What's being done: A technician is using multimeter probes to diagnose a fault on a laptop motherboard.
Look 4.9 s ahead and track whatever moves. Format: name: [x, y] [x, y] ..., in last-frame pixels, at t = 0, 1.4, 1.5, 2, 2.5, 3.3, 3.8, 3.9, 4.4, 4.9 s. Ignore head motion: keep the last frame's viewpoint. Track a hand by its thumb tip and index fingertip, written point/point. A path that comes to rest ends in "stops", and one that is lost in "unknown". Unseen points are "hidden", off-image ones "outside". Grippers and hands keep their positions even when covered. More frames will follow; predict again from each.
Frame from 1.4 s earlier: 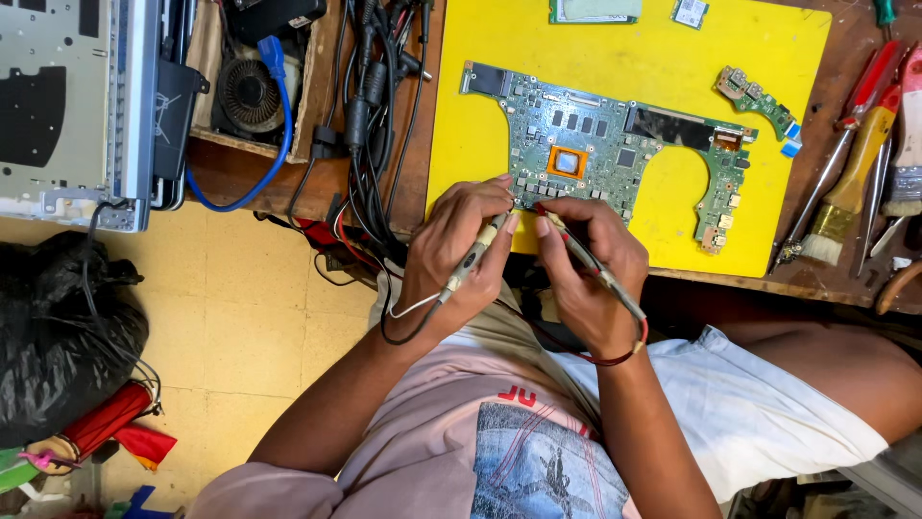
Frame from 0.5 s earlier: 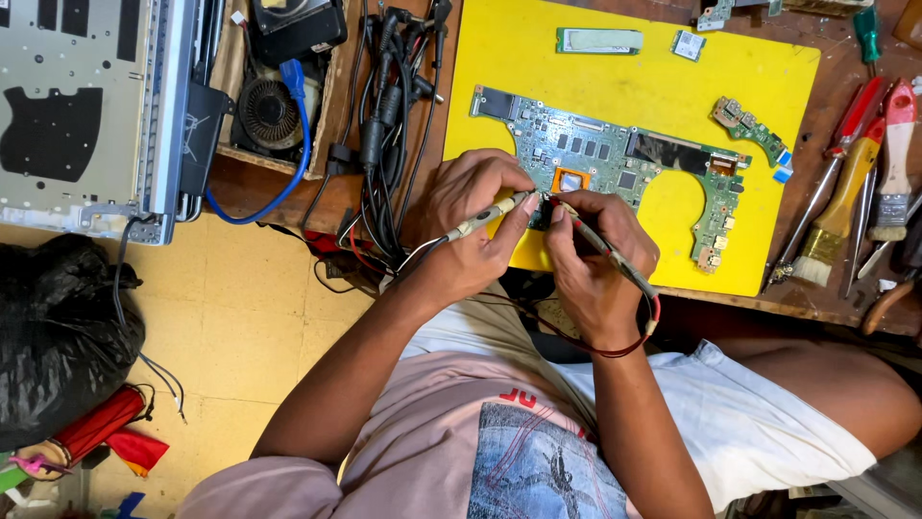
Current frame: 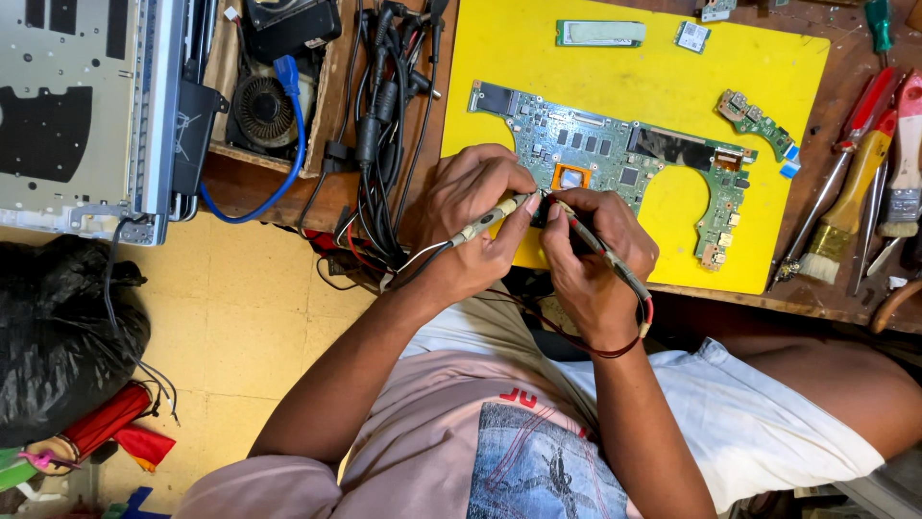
taped multimeter probe with black lead: [487, 221] [488, 219] [488, 218] [487, 217] [490, 212] [491, 211] [481, 194] [480, 188] [508, 190] [511, 194]
taped multimeter probe with red lead: [599, 248] [600, 247] [600, 247] [600, 245] [603, 248] [612, 247] [613, 223] [610, 220] [597, 211] [592, 211]
left hand: [533, 194]/[526, 196] [536, 193]/[526, 195] [536, 194]/[526, 196] [536, 193]/[524, 195] [536, 189]/[529, 194] [539, 189]/[532, 191] [527, 160]/[526, 154] [524, 155]/[519, 149] [550, 159]/[544, 147] [547, 159]/[543, 154]
right hand: [563, 202]/[560, 200] [563, 200]/[558, 198] [564, 200]/[559, 198] [562, 200]/[560, 200] [563, 198]/[560, 196] [573, 201]/[568, 198] [573, 172]/[573, 157] [572, 171]/[569, 156] [569, 169]/[574, 158] [562, 169]/[564, 161]

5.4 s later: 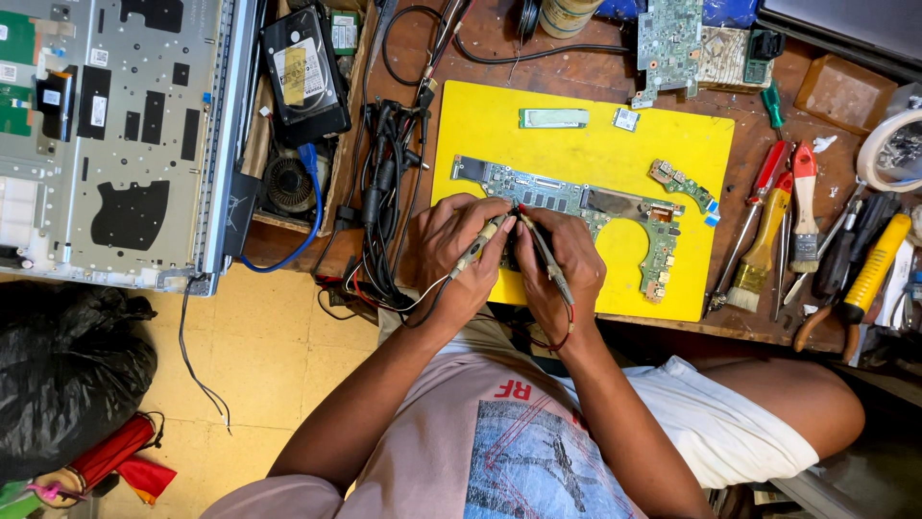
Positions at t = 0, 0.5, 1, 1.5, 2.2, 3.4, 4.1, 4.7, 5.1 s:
taped multimeter probe with black lead: [480, 244] [484, 238] [483, 239] [478, 234] [474, 237] [476, 214] [475, 225] [477, 224] [470, 199]
taped multimeter probe with red lead: [547, 258] [542, 254] [542, 255] [543, 256] [539, 257] [555, 231] [582, 192] [581, 179] [582, 183]
left hand: [512, 216]/[507, 208] [516, 209]/[509, 203] [517, 210]/[510, 206] [505, 212]/[500, 203] [505, 211]/[500, 204] [504, 196]/[501, 188] [504, 203]/[501, 203] [504, 201]/[501, 207] [501, 192]/[497, 188]
right hand: [525, 224]/[524, 216] [523, 223]/[523, 211] [522, 224]/[522, 210] [523, 225]/[522, 213] [515, 226]/[515, 213] [524, 206]/[523, 193] [527, 191]/[531, 188] stops

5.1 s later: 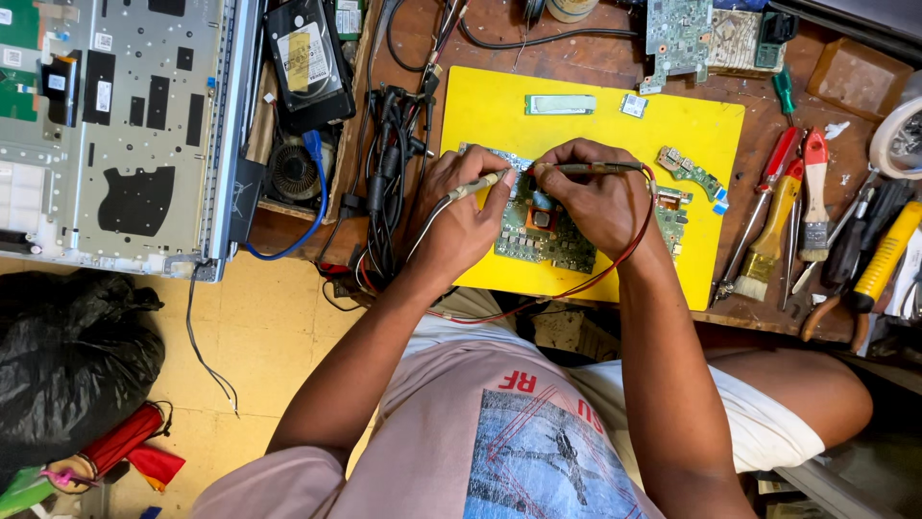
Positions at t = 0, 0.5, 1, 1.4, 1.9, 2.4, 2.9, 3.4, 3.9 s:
taped multimeter probe with black lead: [477, 185] [479, 174] [470, 175] [463, 180] [469, 180] [482, 207] [499, 214] [488, 210] [462, 199]
left hand: [508, 177]/[504, 173] [508, 175]/[505, 171] [502, 170]/[502, 167] [498, 170]/[498, 168] [502, 170]/[502, 172] [510, 185]/[508, 181] [518, 189]/[517, 188] [507, 187]/[511, 181] [494, 181]/[492, 171]

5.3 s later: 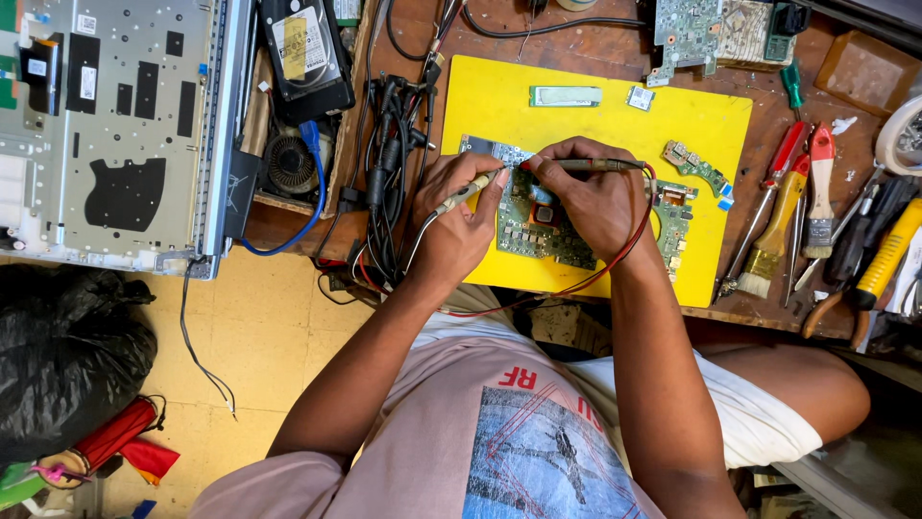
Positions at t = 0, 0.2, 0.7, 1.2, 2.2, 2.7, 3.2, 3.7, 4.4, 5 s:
green laptop motherboard: [575, 206] [575, 206] [575, 206] [575, 206] [575, 206] [575, 206] [575, 206] [581, 205] [584, 206] [611, 207]
taped multimeter probe with black lead: [468, 190] [468, 190] [481, 187] [480, 186] [486, 187] [487, 188] [472, 190] [418, 191] [420, 190] [417, 218]
taped multimeter probe with red lead: [588, 164] [588, 164] [589, 169] [590, 166] [593, 160] [593, 164] [600, 195] [691, 281] [683, 268] [697, 289]
left hand: [498, 174]/[500, 168] [497, 175]/[500, 166] [509, 168]/[511, 158] [510, 167]/[512, 158] [517, 167]/[518, 159] [519, 166]/[520, 161] [506, 170]/[511, 161] [464, 156]/[463, 150] [466, 159]/[468, 148] [459, 190]/[464, 174]
right hand: [532, 162]/[538, 170] [532, 161]/[537, 170] [541, 155]/[542, 163] [540, 151]/[544, 163] [547, 146]/[545, 159] [546, 149]/[547, 164] [555, 173]/[553, 171] [695, 231]/[721, 206] [675, 230]/[727, 206] [709, 242]/[762, 234]

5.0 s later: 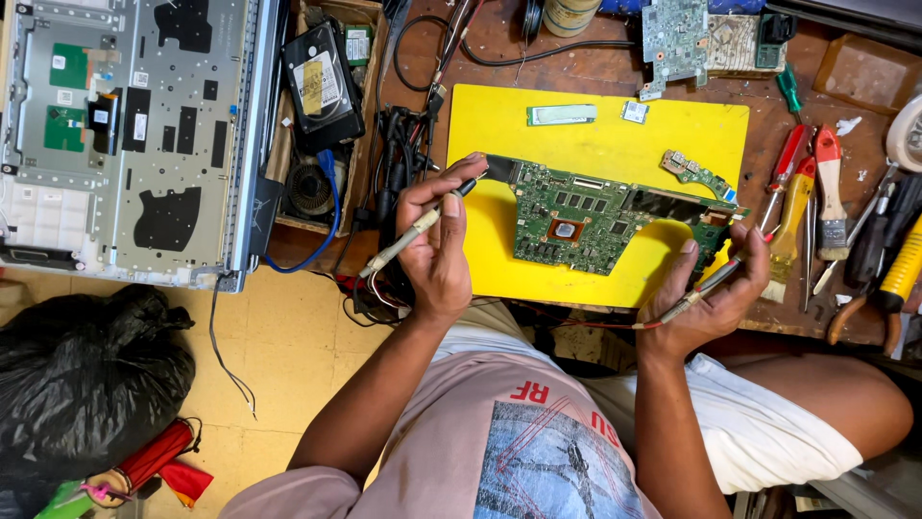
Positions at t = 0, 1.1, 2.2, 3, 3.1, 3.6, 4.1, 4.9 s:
green laptop motherboard: [605, 216] [584, 221] stops
taped multimeter probe with black lead: [415, 231] [450, 213] [481, 225] [461, 222] [459, 223] [461, 224] [463, 225] [473, 234]
taped multimeter probe with red lead: [696, 293] [675, 285] [569, 179] [572, 186] [568, 190] [563, 193] [560, 190] [580, 204]
left hand: [452, 203]/[457, 189] [482, 187]/[481, 175] [497, 197]/[496, 191] [481, 202]/[479, 195] [480, 203]/[477, 196] [482, 202]/[478, 197] [482, 201]/[479, 198] [497, 216]/[494, 213]
right hand: [705, 245]/[755, 234] [664, 224]/[646, 183] [520, 179]/[525, 180] [522, 187]/[522, 185] [519, 190]/[519, 188] [507, 195]/[508, 187] [511, 190]/[512, 182] [534, 203]/[536, 199]

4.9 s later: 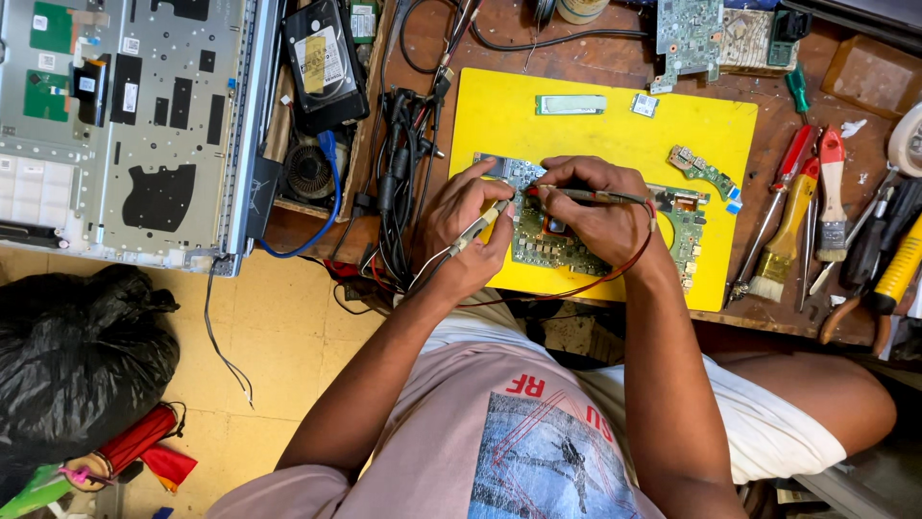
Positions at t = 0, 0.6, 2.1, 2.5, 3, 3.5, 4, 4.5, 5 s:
taped multimeter probe with red lead: [591, 196] [591, 195] [592, 192] [592, 190] [590, 191] [591, 190] [595, 189] [593, 188] [595, 174]

